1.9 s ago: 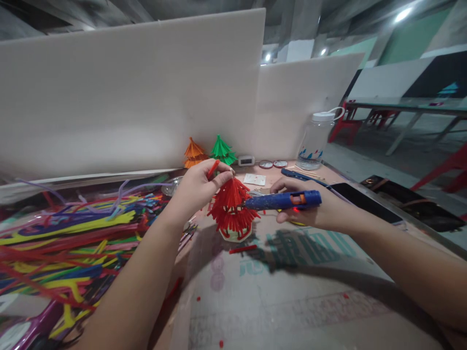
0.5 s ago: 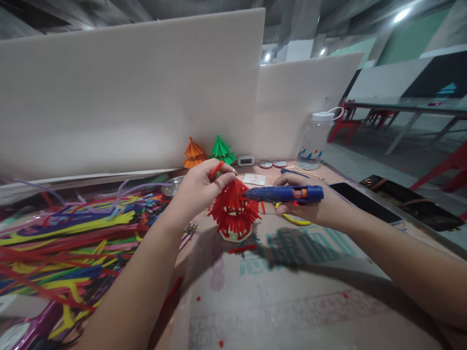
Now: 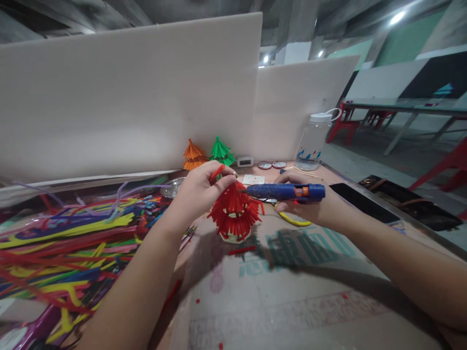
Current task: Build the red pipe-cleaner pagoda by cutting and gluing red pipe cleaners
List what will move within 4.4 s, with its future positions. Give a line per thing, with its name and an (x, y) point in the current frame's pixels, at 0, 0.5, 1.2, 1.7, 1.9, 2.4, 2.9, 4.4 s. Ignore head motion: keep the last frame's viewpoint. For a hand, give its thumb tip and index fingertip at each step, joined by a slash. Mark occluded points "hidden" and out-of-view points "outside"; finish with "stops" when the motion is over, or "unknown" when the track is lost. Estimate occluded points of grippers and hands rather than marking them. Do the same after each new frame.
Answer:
blue hot glue gun: (287, 192) (292, 188) (292, 189) (287, 195) (285, 196) (283, 201) (290, 198) (294, 189)
right hand: (268, 207)/(275, 192) (269, 204)/(280, 192) (268, 204)/(280, 192) (268, 210)/(278, 199) (268, 213)/(273, 200) (268, 220)/(273, 205) (273, 217)/(278, 205) (269, 205)/(280, 190)

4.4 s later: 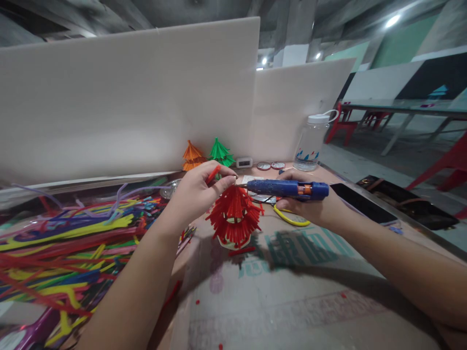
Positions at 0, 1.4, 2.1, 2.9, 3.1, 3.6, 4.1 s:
blue hot glue gun: (290, 189) (264, 163) (264, 172) stops
long red pipe cleaner: hidden (174, 225) (257, 271) (280, 248) (302, 265) (286, 263) (291, 264)
left hand: (233, 178)/(234, 182) (188, 145)/(197, 162) (222, 164)/(218, 160) (233, 167)/(232, 172) (221, 166)/(226, 167) (228, 171)/(231, 175) (230, 174)/(233, 177)
right hand: (268, 205)/(279, 191) (262, 171)/(265, 168) (279, 167)/(277, 161) (243, 190)/(252, 202) (249, 198)/(261, 213) (251, 201)/(267, 214) (251, 201)/(264, 213)

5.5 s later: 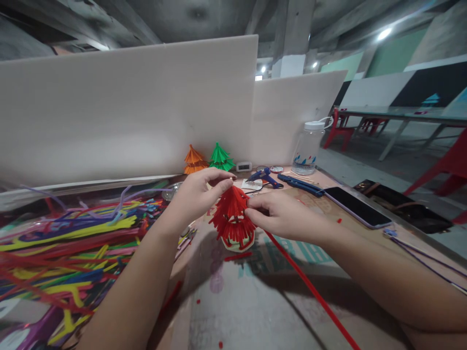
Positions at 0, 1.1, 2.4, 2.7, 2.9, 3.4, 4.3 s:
long red pipe cleaner: (298, 269) (253, 273) stops
left hand: (234, 180)/(235, 181) (234, 183)/(234, 184) (221, 173)/(220, 178) (221, 177)/(222, 175) (211, 175)/(221, 174) (51, 262)/(49, 256) (143, 208)/(149, 208)
right hand: (248, 213)/(265, 221) (233, 225)/(243, 233) (244, 205)/(253, 216) (254, 195)/(261, 207) (263, 196)/(263, 202) (258, 199)/(258, 202) (258, 202)/(256, 204)

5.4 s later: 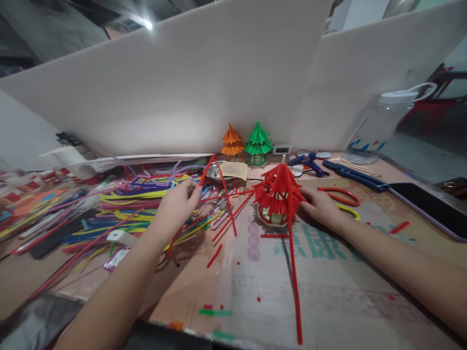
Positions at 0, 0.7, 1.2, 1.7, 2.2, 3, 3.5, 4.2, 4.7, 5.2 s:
red pipe-cleaner pagoda: (277, 194) (277, 194) (277, 194) (277, 194) (277, 194) (288, 190) (287, 190) stops
long red pipe cleaner: (293, 255) (293, 255) (293, 255) (293, 255) (293, 255) (300, 239) (296, 233) (297, 235) stops
bunch of red pipe cleaners: (204, 180) (218, 247) (214, 141) (218, 180) (222, 210) hidden hidden hidden hidden hidden
left hand: (202, 186)/(201, 191) (246, 200)/(246, 195) (223, 150)/(225, 152) unknown
right hand: (295, 200)/(290, 197) (295, 201)/(295, 204) (296, 201)/(292, 204) (296, 201)/(295, 206) (300, 191)/(300, 200) (304, 176)/(295, 175) (301, 176)/(287, 168) (303, 178)/(284, 170) (308, 177)/(296, 177) (301, 191)/(292, 190)

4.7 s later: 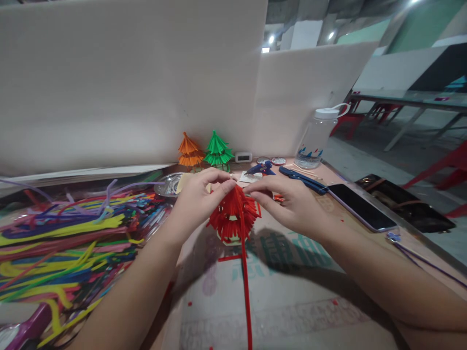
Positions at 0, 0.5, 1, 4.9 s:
long red pipe cleaner: (244, 265) (241, 268) (242, 265) (253, 250)
left hand: (235, 181)/(236, 183) (234, 180)/(235, 183) (232, 179)/(236, 182) (121, 229)/(120, 217)
right hand: (253, 196)/(242, 196) (247, 213)/(240, 211) (252, 202)/(264, 208) (265, 220)/(269, 216)

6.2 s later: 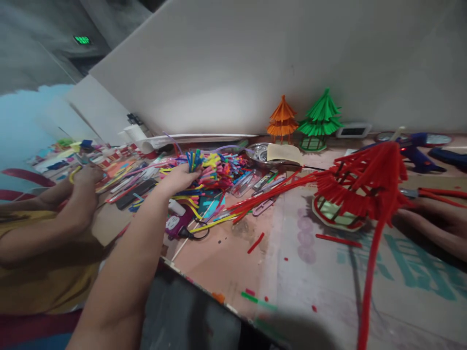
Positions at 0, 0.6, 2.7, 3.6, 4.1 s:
pile of multicolored pipe cleaners: (197, 175) (195, 183) (195, 182) (196, 183) (194, 185)
left hand: (202, 171)/(200, 172) (208, 192)/(207, 179) (204, 164)/(208, 170) (219, 180)/(216, 180) (218, 185)/(219, 179)

